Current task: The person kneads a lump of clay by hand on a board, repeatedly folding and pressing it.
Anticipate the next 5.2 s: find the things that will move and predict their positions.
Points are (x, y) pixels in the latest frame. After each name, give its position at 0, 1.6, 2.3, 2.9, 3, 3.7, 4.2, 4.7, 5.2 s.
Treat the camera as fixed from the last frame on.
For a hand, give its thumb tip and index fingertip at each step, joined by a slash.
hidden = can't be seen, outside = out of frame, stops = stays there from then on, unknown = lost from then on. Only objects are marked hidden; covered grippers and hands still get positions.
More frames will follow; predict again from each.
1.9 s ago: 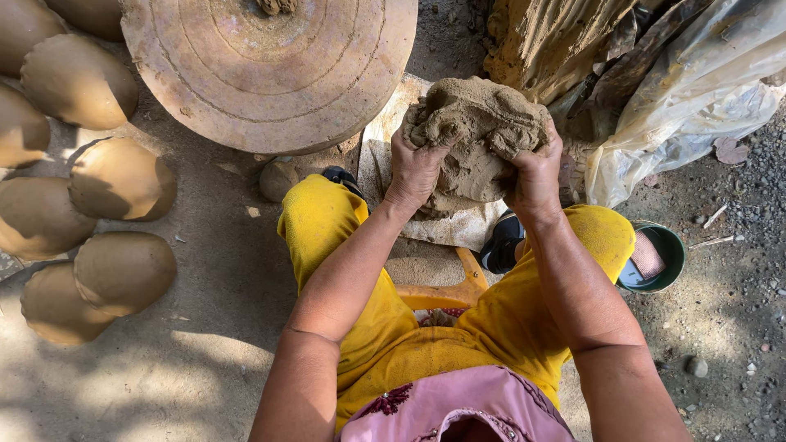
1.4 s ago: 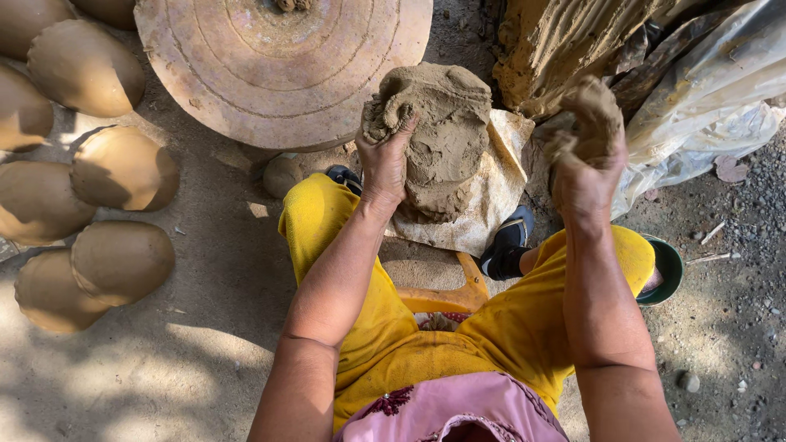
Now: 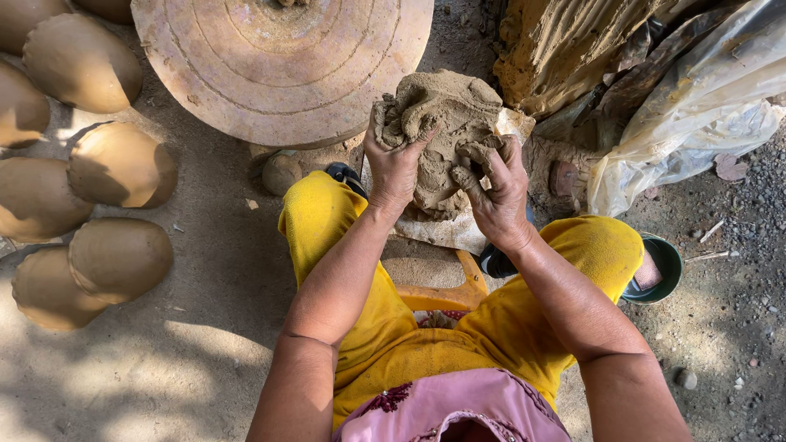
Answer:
large kneaded clay lump: (442, 129) (417, 135) (467, 122) (504, 114) (504, 118) (492, 130) (484, 137) (475, 138) (470, 133)
left hand: (431, 132)/(404, 101) (392, 124)/(372, 104) (440, 128)/(431, 105) (491, 186)/(442, 86) (495, 180)/(437, 84) (458, 131)/(449, 116) (450, 140)/(416, 84) (472, 150)/(454, 117) (460, 133)/(445, 108)
right hand: (455, 170)/(463, 147) (498, 141)/(495, 110) (473, 167)/(514, 115) (527, 123)/(551, 100) (523, 130)/(549, 103) (514, 140)/(534, 115) (500, 143)/(515, 110) (494, 152)/(506, 104) (536, 191)/(584, 81)

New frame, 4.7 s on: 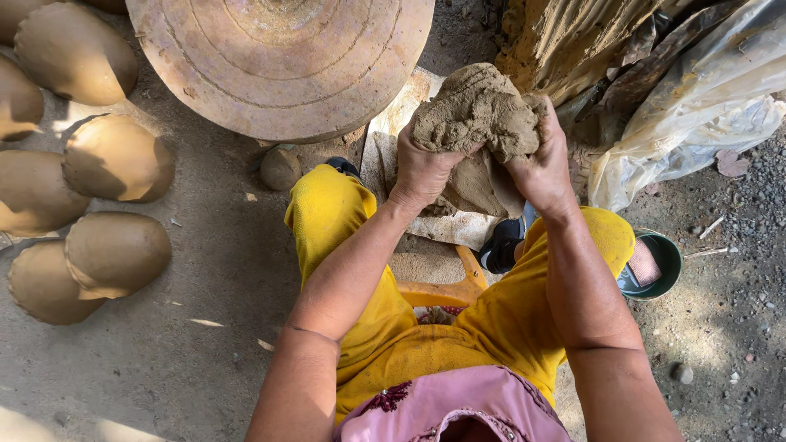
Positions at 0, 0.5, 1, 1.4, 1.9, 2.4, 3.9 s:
large kneaded clay lump: (476, 133) (472, 127) (473, 124) (507, 142) (502, 163) (461, 127) (547, 131)
left hand: (474, 144)/(455, 110) (461, 127)/(446, 101) (458, 135)/(451, 116) (443, 152)/(445, 139) (487, 195)/(475, 125) (431, 114)/(428, 90) (368, 115)/(308, 70)
right hand: (496, 147)/(509, 97) (539, 189)/(592, 73) (485, 146)/(518, 120) (547, 135)/(562, 120) (535, 167)/(545, 155) (483, 206)/(574, 83) (556, 140)/(575, 117)

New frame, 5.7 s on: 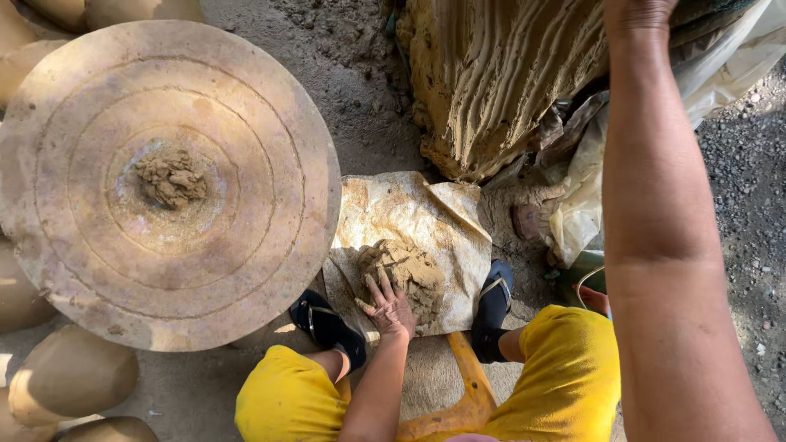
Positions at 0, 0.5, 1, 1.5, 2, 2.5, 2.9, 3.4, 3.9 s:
rough clay lump: hidden hidden hidden hidden hidden hidden (396, 238) (405, 220) (410, 214)
left hand: (418, 312)/(394, 281) (421, 307)/(392, 279) (427, 310)/(394, 279) (417, 311)/(396, 288) (420, 213)/(401, 199) (411, 234)/(405, 224) (365, 223)/(395, 207) (368, 210)/(400, 198) (371, 205)/(407, 190)

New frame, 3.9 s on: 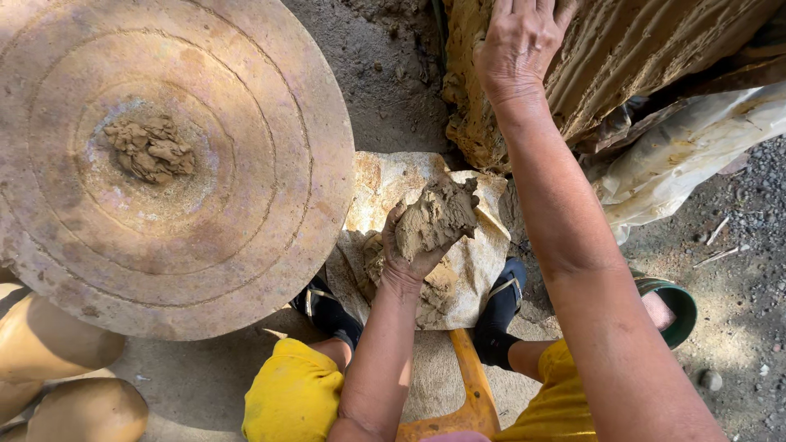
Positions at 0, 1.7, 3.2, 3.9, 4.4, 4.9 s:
rough clay lump: (436, 217) (439, 235) (436, 240) (450, 262) (468, 263) (543, 389)
left hand: (395, 203)/(436, 188) (398, 214)/(440, 208) (392, 219)/(432, 211) (405, 228)/(452, 225) (416, 242)/(462, 219) (453, 292)/(406, 202)
right hand: (513, 27)/outside (561, 15)/outside (553, 98)/(600, 51) (520, 153)/(522, 144) (597, 371)/(605, 336) outside/(619, 274)

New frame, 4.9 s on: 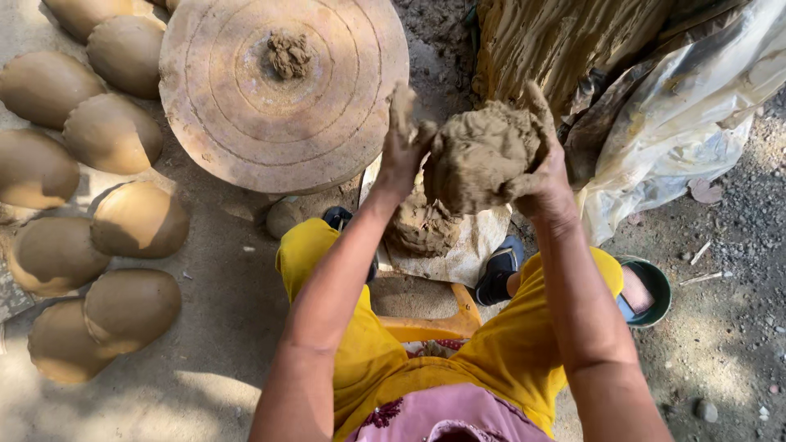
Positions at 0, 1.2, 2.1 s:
rough clay lump: (484, 157) (436, 159) (428, 149)
left hand: (435, 121)/(412, 94) (413, 154)/(400, 137) (388, 153)/(408, 140)
right hand: (508, 186)/(526, 87) (455, 167)/(469, 125) (443, 170)/(459, 128)

